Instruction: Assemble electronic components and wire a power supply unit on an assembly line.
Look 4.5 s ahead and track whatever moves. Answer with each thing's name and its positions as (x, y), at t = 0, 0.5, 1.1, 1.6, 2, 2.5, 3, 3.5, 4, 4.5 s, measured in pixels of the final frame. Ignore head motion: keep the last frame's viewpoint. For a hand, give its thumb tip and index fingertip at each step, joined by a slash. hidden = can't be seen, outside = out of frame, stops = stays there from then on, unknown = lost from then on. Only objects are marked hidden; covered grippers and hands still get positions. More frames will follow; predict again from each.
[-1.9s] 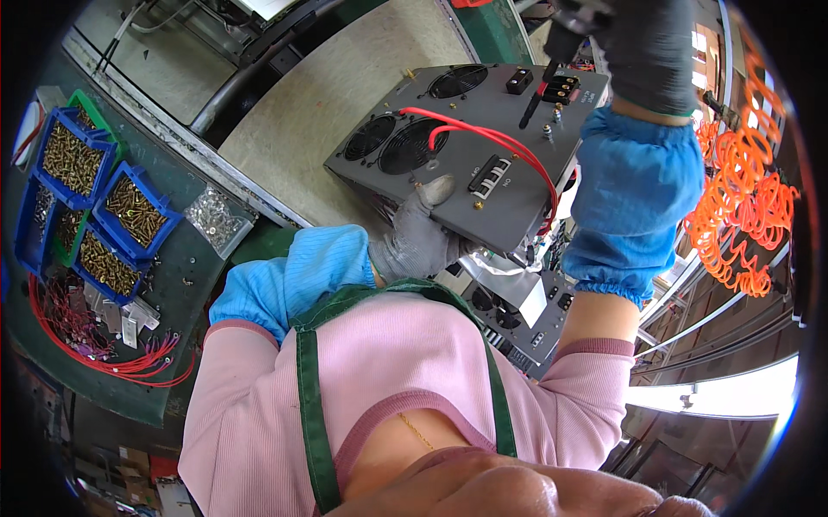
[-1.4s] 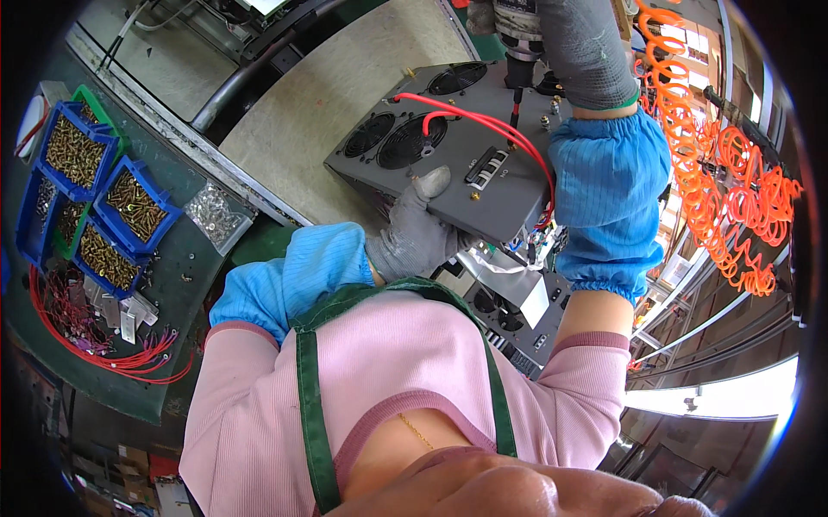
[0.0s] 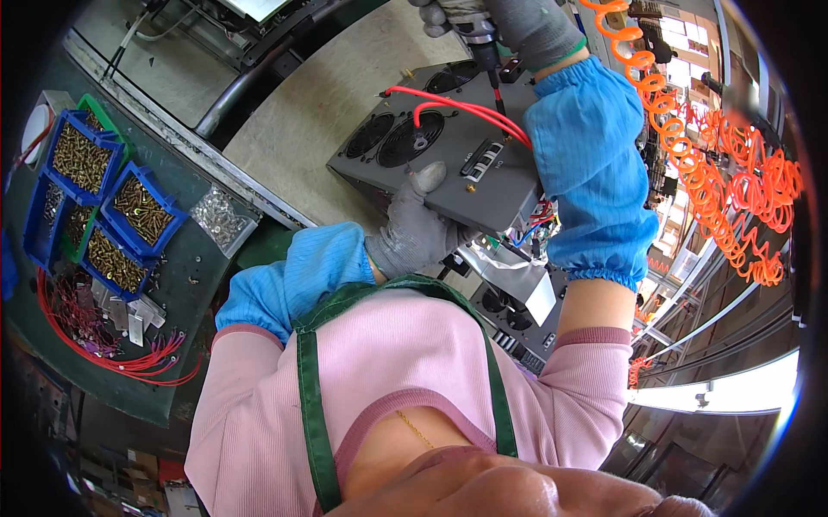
power supply unit with breaker and red leads: (453, 153) (462, 155) (500, 198) (511, 208) (499, 208) (497, 206) (491, 195) (491, 192) (494, 191) (503, 197)
grey power supply unit with fan grilles: (520, 321) (520, 321) (520, 321) (520, 321) (520, 321) (520, 321) (520, 321) (557, 315) (559, 318) (563, 321)
pneumatic screwdriver: (476, 28) (621, 63) (587, 391) (456, 344) (415, 309) (418, 317) stops
left hand: (436, 159)/(476, 164) (421, 155)/(471, 170) (440, 172)/(477, 192) (459, 195)/(482, 193) (443, 179)/(475, 182) (404, 166)/(406, 118) (503, 79)/(508, 71) (462, 72)/(481, 84) (433, 62)/(457, 79) (470, 90)/(478, 94)

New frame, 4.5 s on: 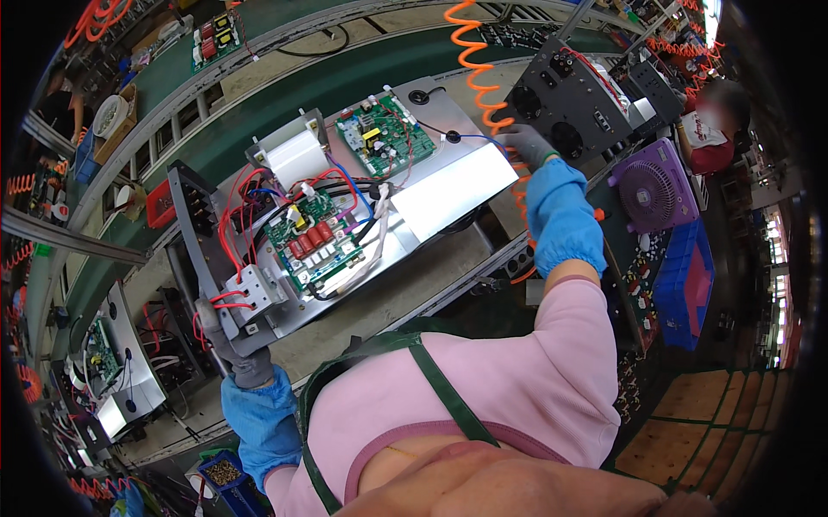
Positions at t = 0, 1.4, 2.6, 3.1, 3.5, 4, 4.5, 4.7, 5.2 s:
power supply unit with breaker and red leads: (334, 213) (369, 180) (320, 200) stops
power supply chassis with two white modules: (114, 368) (114, 368) (109, 393) (123, 361) (149, 342) (162, 334) (171, 323) (171, 323) (194, 303)
left hand: (200, 307)/(215, 275) (336, 238)/(342, 222) (155, 383)/(158, 378) (205, 345)/(196, 344) (231, 367)/(236, 359) (153, 418)/(143, 416) (150, 404)/(149, 401) (149, 405)/(148, 404) (140, 395)/(131, 387)
right hand: (502, 134)/(501, 132) (493, 237)/(483, 216) (265, 311)/(264, 298) (174, 318)/(179, 315) (211, 289)/(214, 285) (242, 264)/(244, 261) (249, 254)/(253, 248) (247, 252)/(251, 247) (255, 247)/(258, 249)

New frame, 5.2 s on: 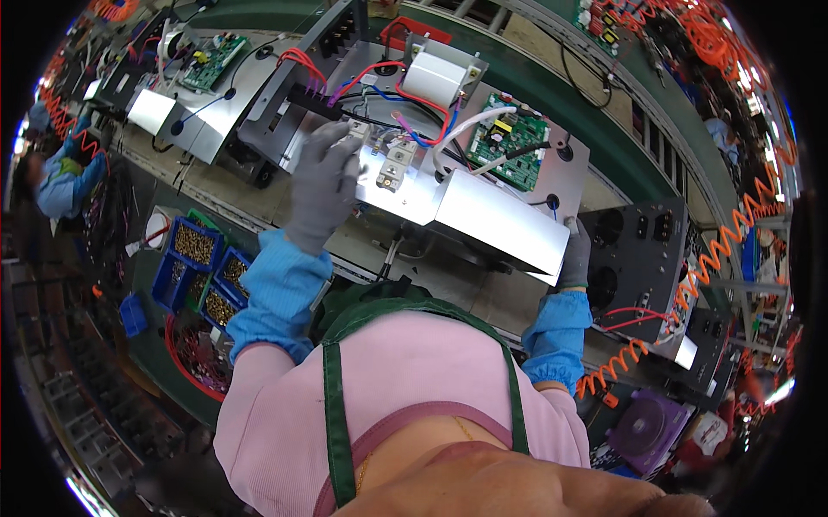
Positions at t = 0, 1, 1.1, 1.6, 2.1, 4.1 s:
green circuit board with red capacitors: (599, 28) (599, 28) (599, 28) (599, 28) (599, 28) (599, 45)
left hand: (349, 159)/(355, 139) (383, 164)/(378, 134) (381, 165)/(377, 137) (380, 165)/(376, 135) (380, 168)/(380, 140) (384, 169)/(384, 147)
right hand: (568, 221)/(558, 218) (405, 154)/(392, 119) (399, 164)/(381, 121) (404, 169)/(385, 128) (566, 43)/(563, 39) (607, 58)/(610, 60)

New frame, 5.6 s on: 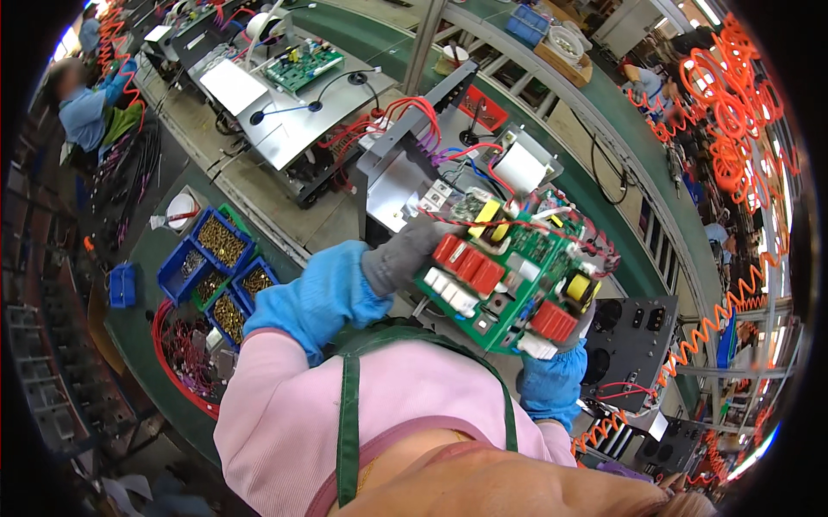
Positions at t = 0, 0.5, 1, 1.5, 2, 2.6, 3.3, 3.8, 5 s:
power supply chassis with two white modules: (472, 194) (472, 194) (472, 194) (472, 194) (493, 210) (507, 215) (497, 190) stops
green circuit board with red capacitors: (559, 300) (582, 272) (564, 284) (564, 282) (564, 283) (566, 281) (563, 284) (471, 217) (464, 217)
green circuit board with red capacitors: (481, 265) (239, 65) (232, 78) (235, 79) (243, 61) stops
left hand: (454, 226)/(472, 224) (211, 72)/(221, 75) (208, 79)/(199, 86) (196, 41)/(188, 42) (418, 86)/(427, 82) (417, 93)/(428, 88) (422, 104)/(424, 90) (453, 243)/(459, 208) (455, 224)/(455, 200)
right hand: (591, 290)/(568, 267) (627, 283)/(611, 261) (609, 289)/(595, 272) (605, 288)/(592, 274) (596, 289)/(582, 275) (592, 286)/(578, 274) (607, 287)/(594, 276) (550, 194)/(531, 199) (544, 202)/(536, 193)

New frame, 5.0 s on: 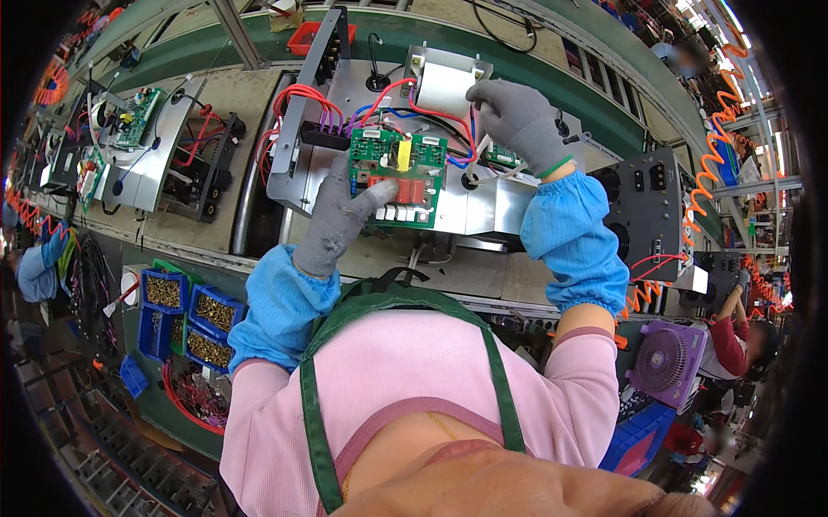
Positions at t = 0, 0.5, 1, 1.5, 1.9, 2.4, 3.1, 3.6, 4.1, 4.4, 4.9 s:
green circuit board with red capacitors: (397, 178) (407, 201) (391, 179) (385, 190) (398, 193) (411, 187) (412, 194) (396, 186) (401, 183) (401, 184) (390, 181)
left hand: (395, 184)/(383, 154) (396, 213)/(392, 154) (381, 182)/(374, 152) (373, 190)/(366, 165) (382, 192)/(385, 162) (397, 183)/(398, 142) (394, 192)/(397, 153) (378, 185)/(378, 149) (381, 179)/(383, 145) (382, 178)/(385, 147) (371, 181)/(374, 144)
right hand: (488, 104)/(475, 97) (432, 135)/(396, 110) (459, 114)/(452, 99) (477, 109)/(483, 101) (443, 134)/(454, 116) (474, 105)/(477, 104) (435, 138)/(415, 131) (489, 144)/(470, 134) (463, 148)/(461, 135) (457, 137)/(464, 121) (473, 119)/(476, 106)

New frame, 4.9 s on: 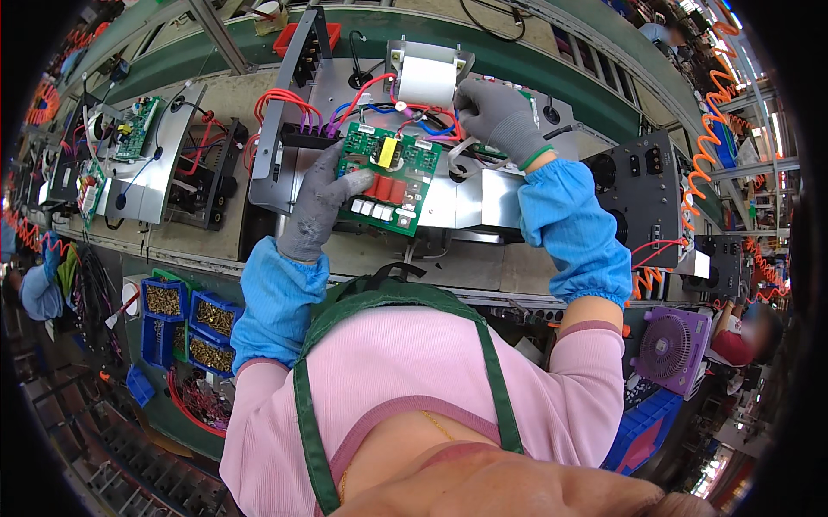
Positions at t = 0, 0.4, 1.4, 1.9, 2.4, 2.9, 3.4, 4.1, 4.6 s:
green circuit board with red capacitors: (386, 177) (393, 180) (396, 180) (393, 172) (394, 174) (396, 175) (394, 176) (407, 172) (391, 157)
left hand: (367, 178)/(368, 141) (373, 178)/(374, 145) (376, 175)/(372, 142) (374, 167)/(376, 138) (376, 172)/(373, 141) (375, 171)/(374, 141) (373, 172)/(375, 143) (394, 163)/(373, 132) (381, 156)/(354, 123)
right hand: (466, 112)/(468, 99) (451, 139)/(434, 110) (430, 129)/(424, 106) (434, 138)/(430, 105) (459, 122)/(464, 95) (465, 129)/(462, 112) (465, 123)/(472, 103) (506, 120)/(501, 110) (464, 149)/(449, 135)

